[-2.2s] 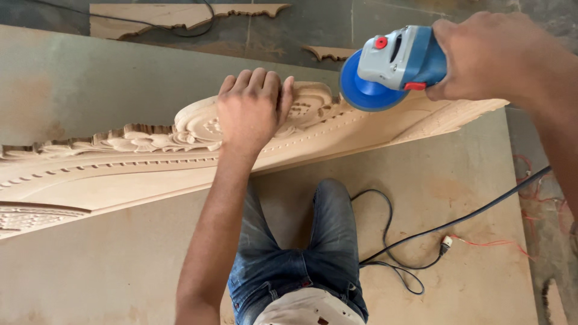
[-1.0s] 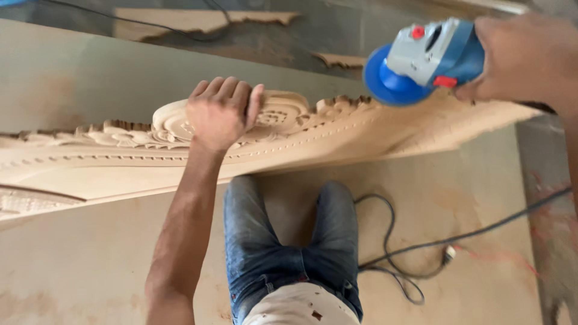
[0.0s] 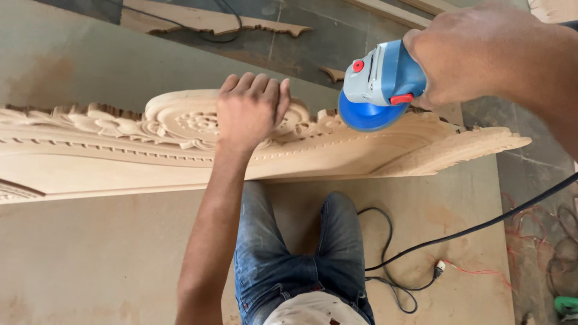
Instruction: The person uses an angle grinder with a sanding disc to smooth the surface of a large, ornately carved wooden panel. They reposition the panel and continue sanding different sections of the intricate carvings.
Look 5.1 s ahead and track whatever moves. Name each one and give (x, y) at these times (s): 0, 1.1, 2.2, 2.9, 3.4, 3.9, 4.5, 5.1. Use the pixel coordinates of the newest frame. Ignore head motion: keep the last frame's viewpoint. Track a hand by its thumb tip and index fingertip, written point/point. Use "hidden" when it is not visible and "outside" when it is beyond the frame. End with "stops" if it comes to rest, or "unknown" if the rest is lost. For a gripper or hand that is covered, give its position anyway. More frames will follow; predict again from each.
blue angle grinder with sanding disc: (397, 72) (394, 76) (392, 70) (426, 67) (414, 81) (434, 81) (435, 96) (438, 121)
large carved wooden panel: (239, 155) (239, 154) (239, 158) (239, 157) (248, 158) (254, 160) stops
right hand: (430, 113)/(438, 65) (431, 114)/(434, 64) (435, 107)/(433, 70) (455, 101)/(466, 63) (433, 117)/(445, 78) (440, 120)/(459, 78) (438, 129)/(455, 94) (432, 134)/(427, 108)

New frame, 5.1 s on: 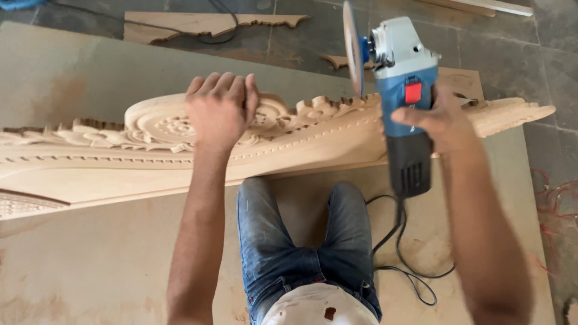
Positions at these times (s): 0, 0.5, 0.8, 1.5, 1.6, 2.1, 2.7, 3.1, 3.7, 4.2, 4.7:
blue angle grinder with sanding disc: (405, 101) (367, 123) (365, 123) (358, 121) (355, 121) (362, 116) (357, 114) (357, 112) (353, 118) (367, 118) (421, 127)
large carved wooden panel: (222, 159) (216, 156) (215, 154) (213, 154) (212, 154) (213, 154) (213, 153) (212, 154) (213, 154) (213, 154) (233, 154)
left hand: (247, 75)/(239, 98) (259, 77)/(247, 99) (260, 77)/(248, 97) (259, 77)/(247, 96) (259, 77)/(248, 97) (260, 77)/(248, 96) (261, 77)/(249, 95) (259, 77)/(247, 96) (259, 77)/(248, 96) (261, 78)/(249, 97) (268, 74)/(255, 93)
right hand: (395, 115)/(396, 89) (358, 141)/(354, 116) (357, 142)/(355, 118) (348, 140)/(348, 119) (344, 140)/(344, 119) (352, 134)/(352, 111) (346, 131)/(347, 111) (348, 131)/(348, 110) (341, 136)/(342, 115) (359, 135)/(357, 108) (449, 131)/(406, 119)

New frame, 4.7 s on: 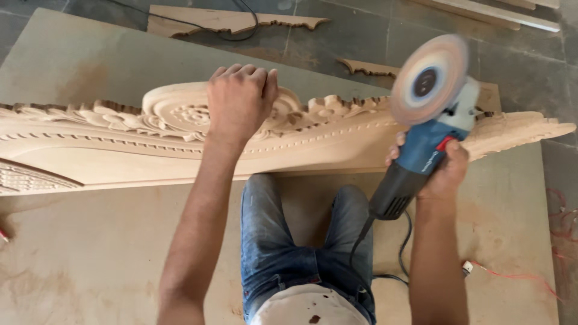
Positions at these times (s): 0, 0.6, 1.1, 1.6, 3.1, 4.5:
blue angle grinder with sanding disc: (428, 137) (408, 125) (399, 125) (389, 126) (391, 116) (401, 122)
left hand: (275, 72)/(261, 90) (312, 114)/(283, 99) (314, 109)/(286, 99) (313, 109)/(284, 100) (312, 112)/(284, 97) (311, 109)/(284, 93)
right hand: (456, 144)/(413, 128) (443, 127)/(387, 121) (401, 136)/(379, 119) (388, 138)/(370, 122) (389, 127)/(375, 114) (420, 124)/(382, 120)

